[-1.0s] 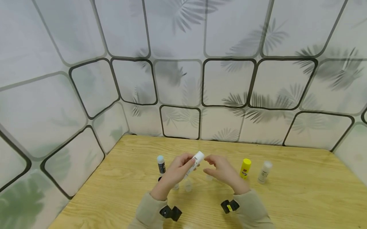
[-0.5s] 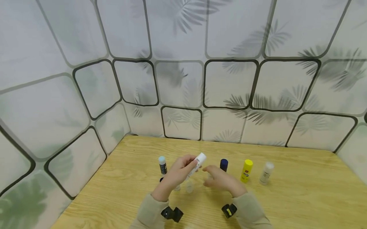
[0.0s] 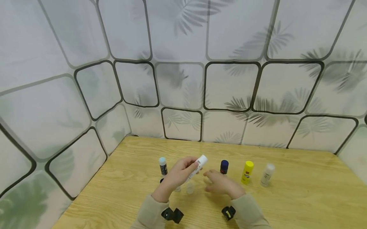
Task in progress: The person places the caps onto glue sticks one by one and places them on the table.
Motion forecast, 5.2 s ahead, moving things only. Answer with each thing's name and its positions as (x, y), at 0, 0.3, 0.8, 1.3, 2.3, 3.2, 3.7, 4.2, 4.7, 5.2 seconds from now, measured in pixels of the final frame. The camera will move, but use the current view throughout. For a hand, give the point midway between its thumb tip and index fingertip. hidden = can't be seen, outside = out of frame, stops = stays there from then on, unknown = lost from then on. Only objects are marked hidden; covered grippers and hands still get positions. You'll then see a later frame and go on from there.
white glue stick: (198, 165) (198, 165) (197, 169) (196, 171) (197, 170) (198, 173) stops
clear plastic cap: (209, 184) (209, 184) (208, 189) (207, 191) (212, 175) (213, 173) (212, 172) (210, 172) (209, 171) (208, 170)
left hand: (200, 161) (202, 165) (200, 168) (199, 171) (200, 170) (200, 174) (202, 176) stops
right hand: (204, 182) (205, 184) (207, 189) (206, 191) (208, 173) (210, 170) (211, 169) stops

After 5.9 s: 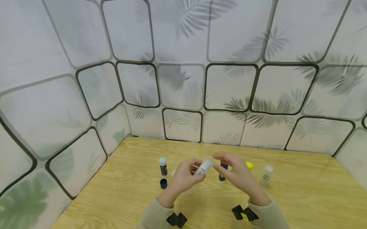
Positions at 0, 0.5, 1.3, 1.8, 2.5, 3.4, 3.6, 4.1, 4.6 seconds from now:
left hand: (206, 169) (206, 165) (206, 163) (205, 167) (205, 167) (206, 165) (206, 161) (211, 158) (192, 165)
right hand: (212, 161) (222, 167) (223, 168) (221, 169) stops

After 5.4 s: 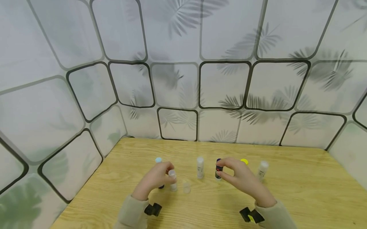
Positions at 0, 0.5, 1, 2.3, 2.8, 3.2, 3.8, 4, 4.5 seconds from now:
white glue stick: (173, 180) (173, 181) (174, 174) (174, 162) (174, 161) (172, 160) (171, 159) (172, 161) (173, 162)
left hand: (176, 175) (174, 181) (175, 174) (179, 162) (179, 162) (176, 161) (176, 161) (177, 162) (178, 164)
right hand: (215, 171) (214, 171) (214, 171) (213, 172) (204, 171) (185, 170) (178, 181) (178, 185) (183, 192)

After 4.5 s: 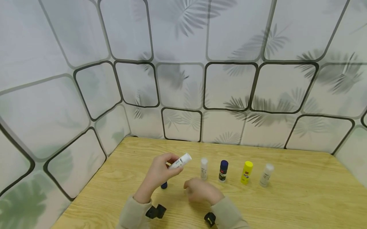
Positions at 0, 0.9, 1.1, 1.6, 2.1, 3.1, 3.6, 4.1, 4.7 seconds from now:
white glue stick: (181, 162) (183, 165) (183, 164) (185, 167) (187, 169) (192, 172) (190, 169) (183, 164) (189, 155)
clear plastic cap: (188, 190) (194, 179) (197, 172) (200, 166) (199, 166) (201, 168) (199, 165) (188, 159) (190, 149)
left hand: (183, 164) (185, 167) (185, 167) (187, 169) (188, 172) (195, 175) (190, 171) (185, 167) (191, 156)
right hand: (186, 193) (190, 178) (193, 173) (196, 166) (196, 167) (199, 168) (201, 164) (232, 171) (235, 174)

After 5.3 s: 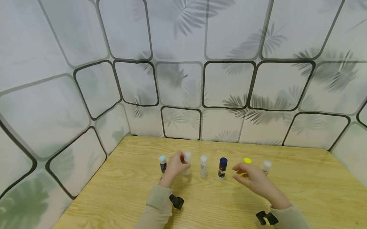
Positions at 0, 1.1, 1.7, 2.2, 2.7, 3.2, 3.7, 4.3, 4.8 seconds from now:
dark blue glue stick: (163, 165) (163, 165) (163, 165) (163, 165) (163, 167) (162, 166) (162, 156) (159, 154) (155, 153)
left hand: (187, 162) (188, 160) (176, 152) (166, 154) (165, 162) (165, 163) (167, 154) stops
right hand: (232, 173) (230, 175) (229, 176) (228, 177) (227, 178) (227, 179) (225, 179) (213, 178) (187, 173)

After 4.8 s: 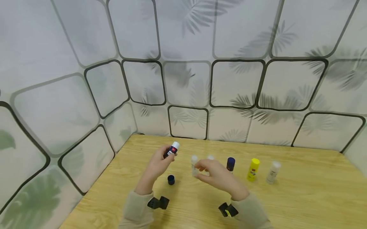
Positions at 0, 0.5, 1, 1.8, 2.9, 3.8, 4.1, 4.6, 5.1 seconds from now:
dark blue glue stick: (171, 151) (166, 153) (158, 151) (159, 153) (166, 156) (170, 160) (171, 160) (177, 163) (176, 160)
dark blue cap: (171, 180) (171, 180) (171, 180) (172, 192) (183, 161) (184, 157) (185, 158) (187, 159) (176, 152)
left hand: (174, 151) (170, 154) (163, 153) (165, 155) (172, 158) (177, 161) (180, 163) (184, 163) (179, 157)
right hand: (194, 172) (173, 168) (168, 177) (170, 193) (181, 161) (184, 156) (185, 157) (186, 156) (196, 160)

